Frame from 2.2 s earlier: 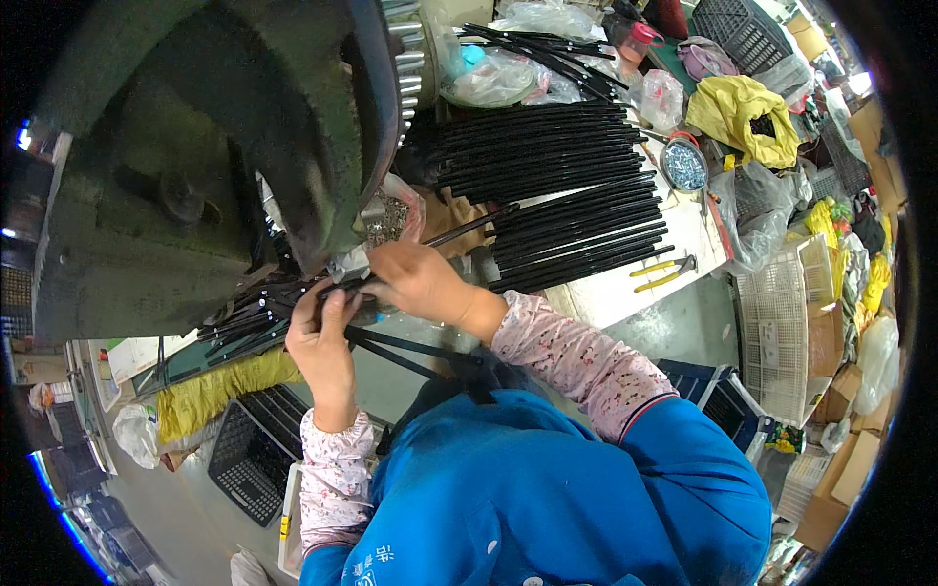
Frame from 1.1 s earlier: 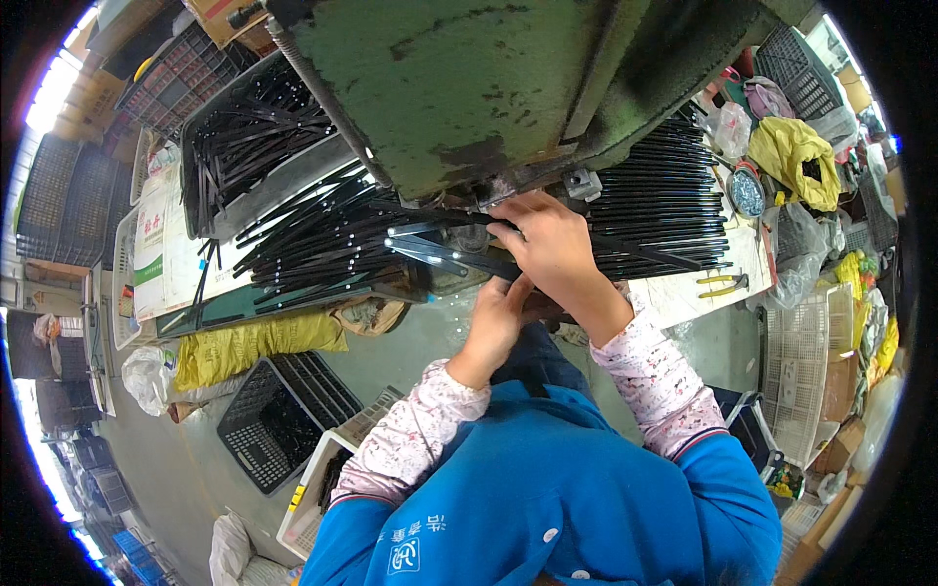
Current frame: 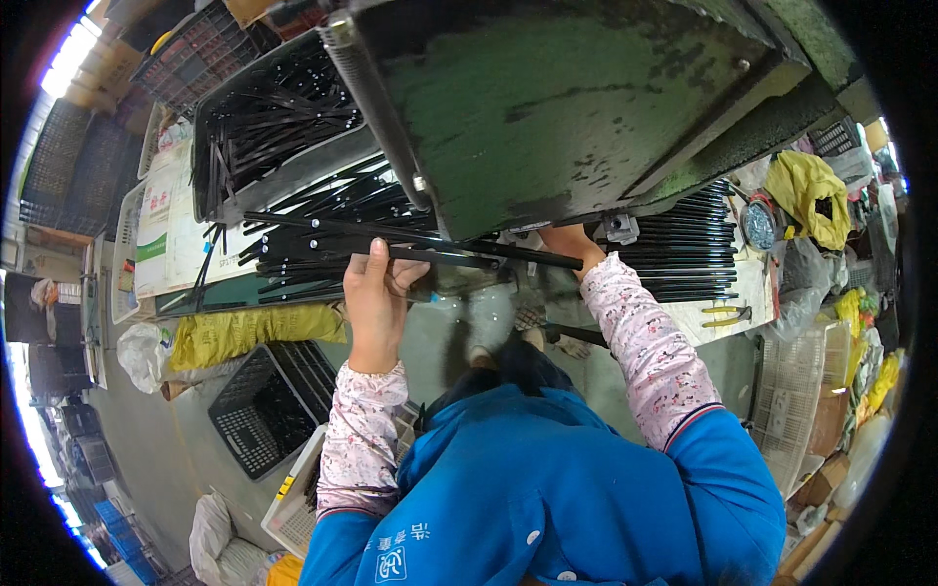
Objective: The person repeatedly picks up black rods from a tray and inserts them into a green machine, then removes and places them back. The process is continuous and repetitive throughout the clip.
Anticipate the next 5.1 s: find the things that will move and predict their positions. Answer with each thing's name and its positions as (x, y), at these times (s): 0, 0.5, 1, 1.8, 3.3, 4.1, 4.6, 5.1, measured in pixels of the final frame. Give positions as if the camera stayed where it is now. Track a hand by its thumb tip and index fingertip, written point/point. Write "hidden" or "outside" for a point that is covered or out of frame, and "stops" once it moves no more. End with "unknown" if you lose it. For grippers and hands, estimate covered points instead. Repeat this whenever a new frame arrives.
black riveted folding linkage: (366, 246) (377, 254) (378, 256) (380, 259) (373, 261) (383, 256) (383, 256) (370, 258)
black metal rod: hidden hidden hidden hidden hidden (582, 292) (416, 282) (406, 265)
left hand: (374, 240)/(384, 254) (379, 245)/(395, 248) (383, 246)/(395, 257) (384, 250)/(397, 249) (444, 244)/(441, 234) (555, 306)/(549, 278) (419, 273)/(423, 259) (402, 248)/(416, 260)
right hand: (533, 222)/(528, 205) (503, 233)/(499, 210) (500, 245)/(498, 220) (529, 249)/(525, 228) (493, 253)/(485, 230) (504, 308)/(501, 290) (533, 255)/(535, 232) (524, 232)/(523, 206)

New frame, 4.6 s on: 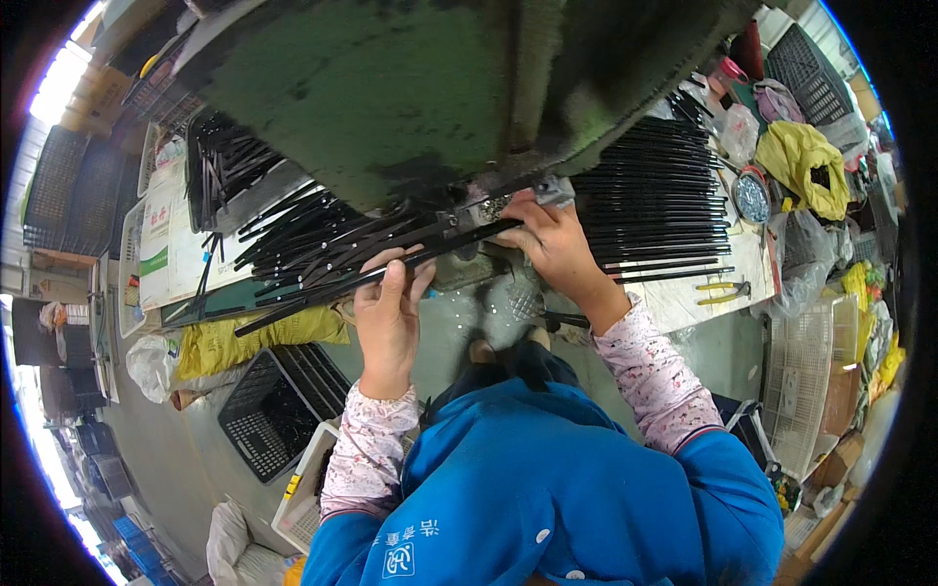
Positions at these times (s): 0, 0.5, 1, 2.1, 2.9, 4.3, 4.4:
black riveted folding linkage: (359, 252) (348, 253) (371, 265) (459, 279) (400, 261) (382, 250) (370, 254)
black metal rod: (381, 234) hidden hidden hidden (379, 266) (374, 261) (367, 264)
black metal rod: (388, 272) (378, 257) (387, 273) (473, 284) (362, 215) (370, 231) (364, 237)
left hand: (388, 263)/(394, 250) (372, 240)/(389, 251) (395, 219)/(384, 217) (395, 184)/(402, 162) (400, 241)/(390, 231) (370, 229)/(378, 238) (356, 236)/(365, 245)
right hand: (504, 238)/(505, 216) (492, 217)/(489, 191) (515, 198)/(520, 184) (523, 215)/(520, 196) (486, 240)/(487, 220) (529, 197)/(528, 182) (527, 195)/(526, 177)

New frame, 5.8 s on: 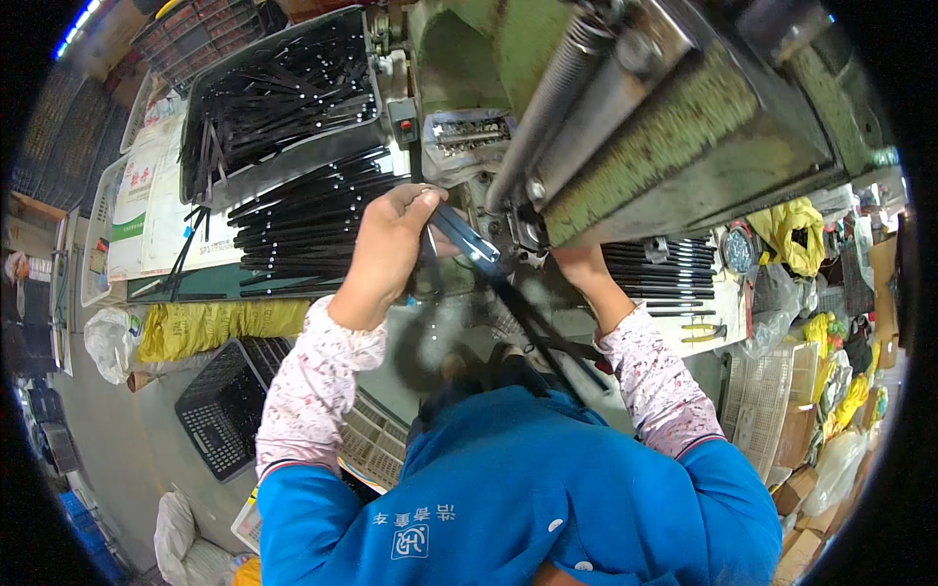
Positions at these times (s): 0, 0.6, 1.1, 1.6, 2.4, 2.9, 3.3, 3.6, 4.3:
black riveted folding linkage: (501, 286) (521, 310) (498, 330) (497, 349) (511, 317) (518, 292) (521, 270) (407, 266) (395, 262)
black metal rod: (660, 303) (660, 303) (644, 308) (624, 287) (579, 265) (589, 277) (575, 278) (433, 254) (434, 248)
left hand: (432, 191)/(444, 198) (456, 213)/(469, 209) (436, 250)/(415, 226) (493, 273)/(488, 263) (538, 337)/(546, 327) (559, 313)/(569, 330) (553, 281)/(568, 300) (432, 260)/(444, 265) (401, 250)/(416, 254)
right hand: (538, 236)/(532, 214) (521, 255)/(513, 234) (613, 312)/(613, 310) (558, 296)/(554, 274) (535, 260)/(536, 242) (539, 260)/(538, 247) (560, 272)/(566, 260) (532, 218)/(535, 208) (544, 249)/(518, 238)

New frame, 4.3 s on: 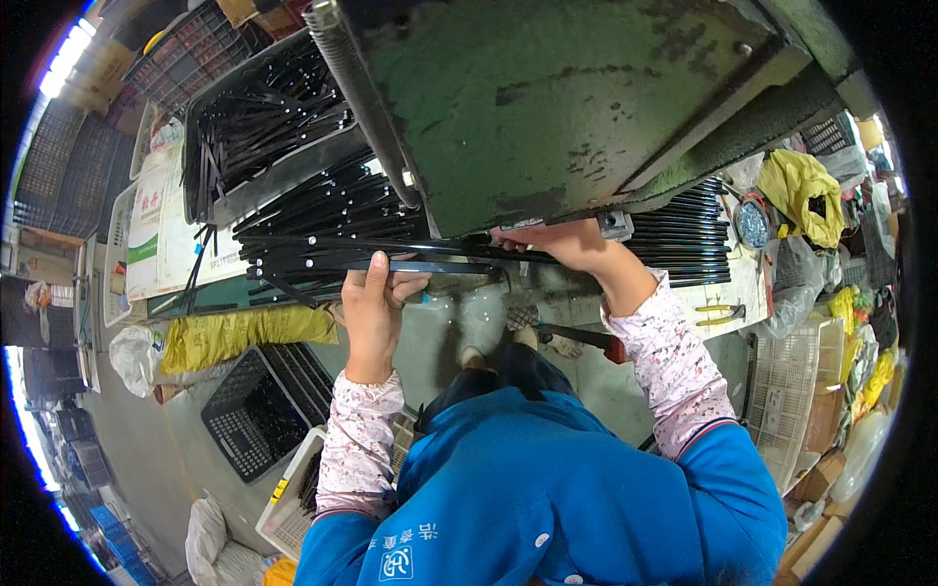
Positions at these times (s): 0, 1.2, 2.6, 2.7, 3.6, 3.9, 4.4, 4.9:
black riveted folding linkage: (374, 264) (383, 275) (371, 253) (371, 253) (371, 253) (364, 259) (394, 313) (400, 278)
black metal rod: (403, 246) (410, 248) (413, 223) (413, 223) hidden hidden hidden hidden
black metal rod: hidden hidden (607, 288) (555, 301) (409, 271) (407, 256) (409, 324) (405, 265)
left hand: (375, 252)/(393, 253) (442, 265)/(453, 257) (534, 324)/(529, 300) (544, 307)/(532, 282) (443, 267)/(450, 250) (447, 255)/(447, 238) (419, 280)/(436, 311) (399, 234)/(404, 220)
right hand: (526, 235)/(499, 226) (566, 188)/(568, 171) (540, 309)/(536, 294) (491, 329)/(490, 318) (522, 242)/(520, 220) (523, 230)/(523, 206) (523, 209)/(526, 196) (533, 211)/(531, 197)

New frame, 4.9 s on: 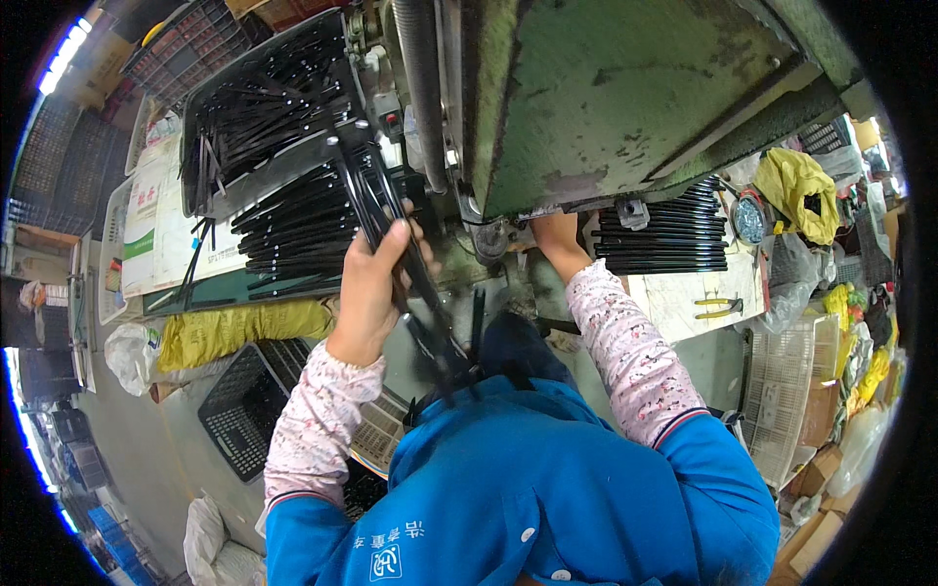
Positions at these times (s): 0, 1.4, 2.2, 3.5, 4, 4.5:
black riveted folding linkage: (403, 271) (417, 259) (424, 242) (430, 237) (446, 240) (409, 235)
black metal rod: hidden (392, 254) (402, 235) (397, 233) (421, 237) (381, 242)
black metal rod: (413, 256) (393, 210) (407, 190) (408, 194) (428, 202) (402, 221)
left hand: (407, 226)/(411, 212) (422, 240)/(408, 229) (431, 224)/(422, 212) (433, 233)/(419, 223) (433, 221)/(432, 215) (379, 221)/(384, 227)
right hand: (533, 205)/(531, 191) (524, 246)/(524, 226) (531, 249)/(534, 230) (525, 253)/(528, 236) (531, 254)/(524, 230) (534, 195)/(529, 175)

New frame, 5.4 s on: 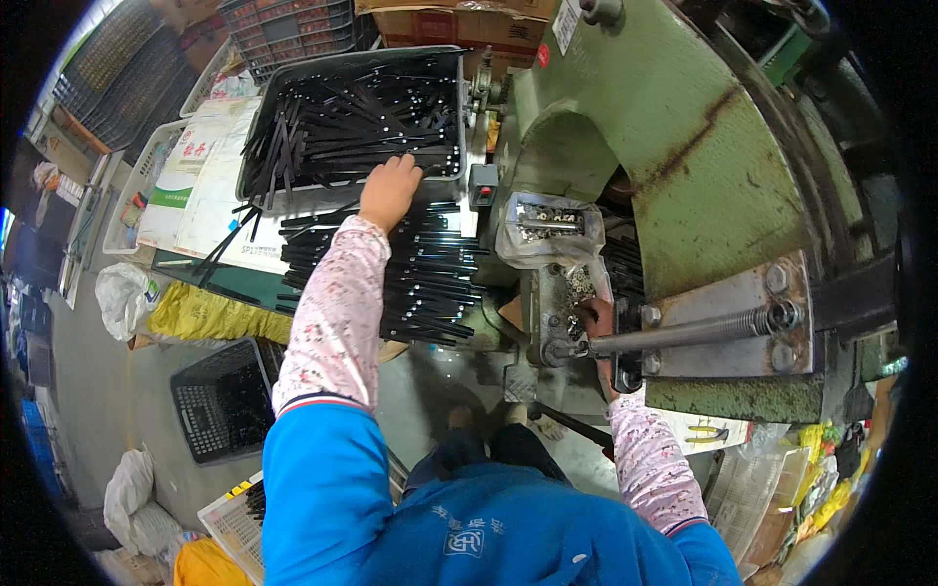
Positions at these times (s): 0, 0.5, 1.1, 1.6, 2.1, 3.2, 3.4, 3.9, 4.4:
black riveted folding linkage: hidden (478, 350) (577, 383) (552, 402) (568, 419) (544, 369) (550, 362) (505, 343) (464, 331)
black metal rod: hidden hidden hidden hidden (628, 379) (606, 363) (616, 383) (522, 330) (501, 328)
left hand: (409, 184)/(413, 177) (482, 281)/(498, 282) (553, 310)/(557, 322) (528, 341)/(512, 360) (563, 389)/(551, 391) (582, 398)/(584, 403) (589, 390)/(598, 403) (550, 358)/(544, 370) (472, 321)/(474, 336)
right hand: (588, 312)/(587, 302) (609, 310)/(596, 296) (587, 343)/(587, 337) (561, 346)/(565, 331) (610, 382)/(608, 369) (581, 357)/(586, 341) (580, 361)/(586, 347) (581, 335)/(584, 320) (577, 306)/(583, 284)

